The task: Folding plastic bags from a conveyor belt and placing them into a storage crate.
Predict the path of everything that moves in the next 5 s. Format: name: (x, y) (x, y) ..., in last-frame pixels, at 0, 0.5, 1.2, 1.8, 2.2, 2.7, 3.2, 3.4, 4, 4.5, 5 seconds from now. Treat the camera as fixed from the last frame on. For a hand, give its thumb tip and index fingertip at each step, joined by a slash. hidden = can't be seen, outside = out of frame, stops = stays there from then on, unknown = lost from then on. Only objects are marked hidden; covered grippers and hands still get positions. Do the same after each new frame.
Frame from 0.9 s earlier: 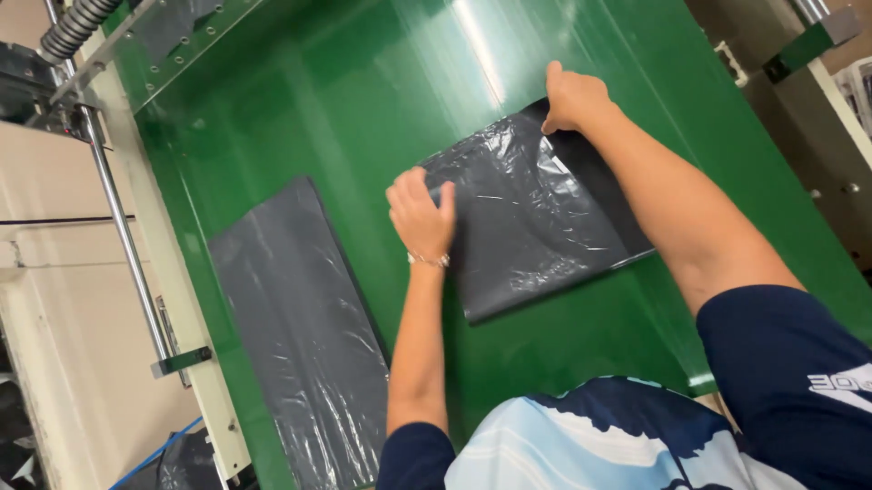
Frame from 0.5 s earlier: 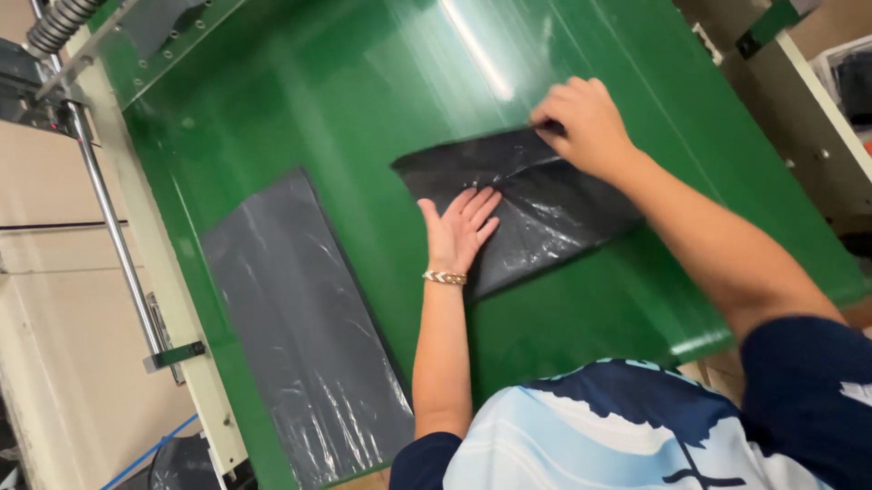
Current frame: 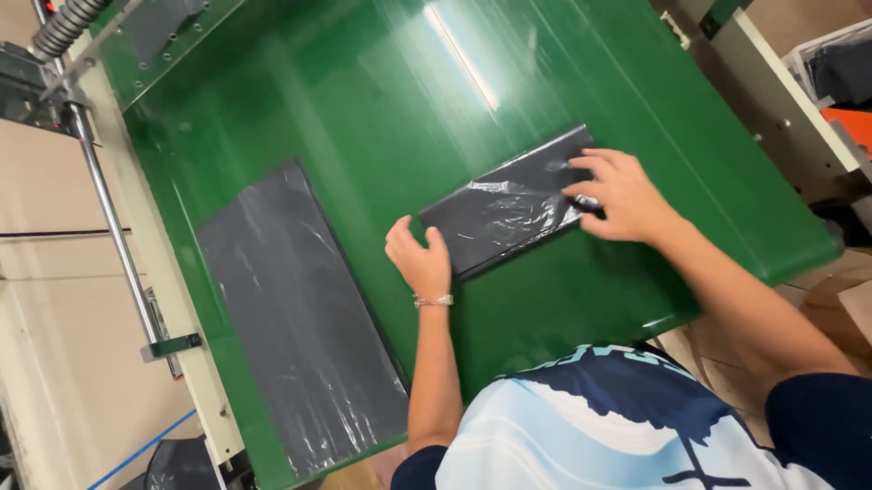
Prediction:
black plastic bag: (507, 204) (506, 210) (558, 210) (571, 205) stops
black plastic bag: (300, 316) (300, 316) (300, 316) (300, 316) (315, 320) (320, 333) (308, 336) (298, 297) (331, 218) (319, 220) (325, 255)
left hand: (431, 232)/(409, 217) (487, 272)/(453, 227) (517, 220)/(509, 226) (512, 271)/(479, 249) (395, 451)/(348, 405) (330, 419)/(323, 422) (298, 425)/(315, 424) (223, 348)/(273, 358) (254, 260)/(253, 262) (260, 239)/(261, 229) (216, 280)/(242, 270)
right hand: (583, 215)/(570, 193) (546, 178)/(557, 126) (584, 226)/(571, 222) (570, 278)/(572, 267) (434, 427)/(390, 398) (393, 431)/(372, 396) (362, 405)/(372, 393) (349, 336)/(333, 341) (290, 141)/(311, 141) (304, 163)/(303, 144) (343, 257)/(324, 260)

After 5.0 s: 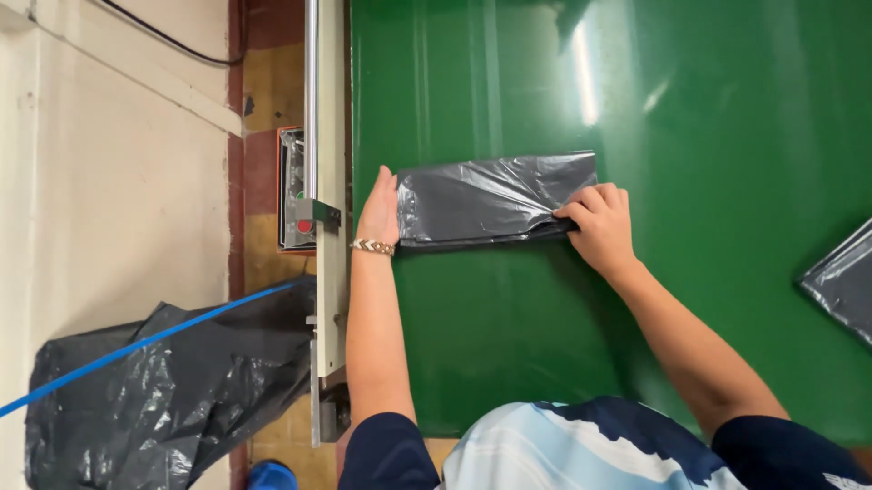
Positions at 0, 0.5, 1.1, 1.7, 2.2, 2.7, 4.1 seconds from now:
black plastic bag: (493, 201) (497, 193) (527, 226) (582, 246) outside outside outside
left hand: (382, 171)/(394, 173) (434, 236)/(426, 245) (496, 206)/(493, 214) (578, 249)/(570, 238) outside outside outside
right hand: (573, 220)/(562, 214) (501, 257)/(479, 220) (553, 259)/(544, 257) (593, 268)/(605, 250) outside outside outside

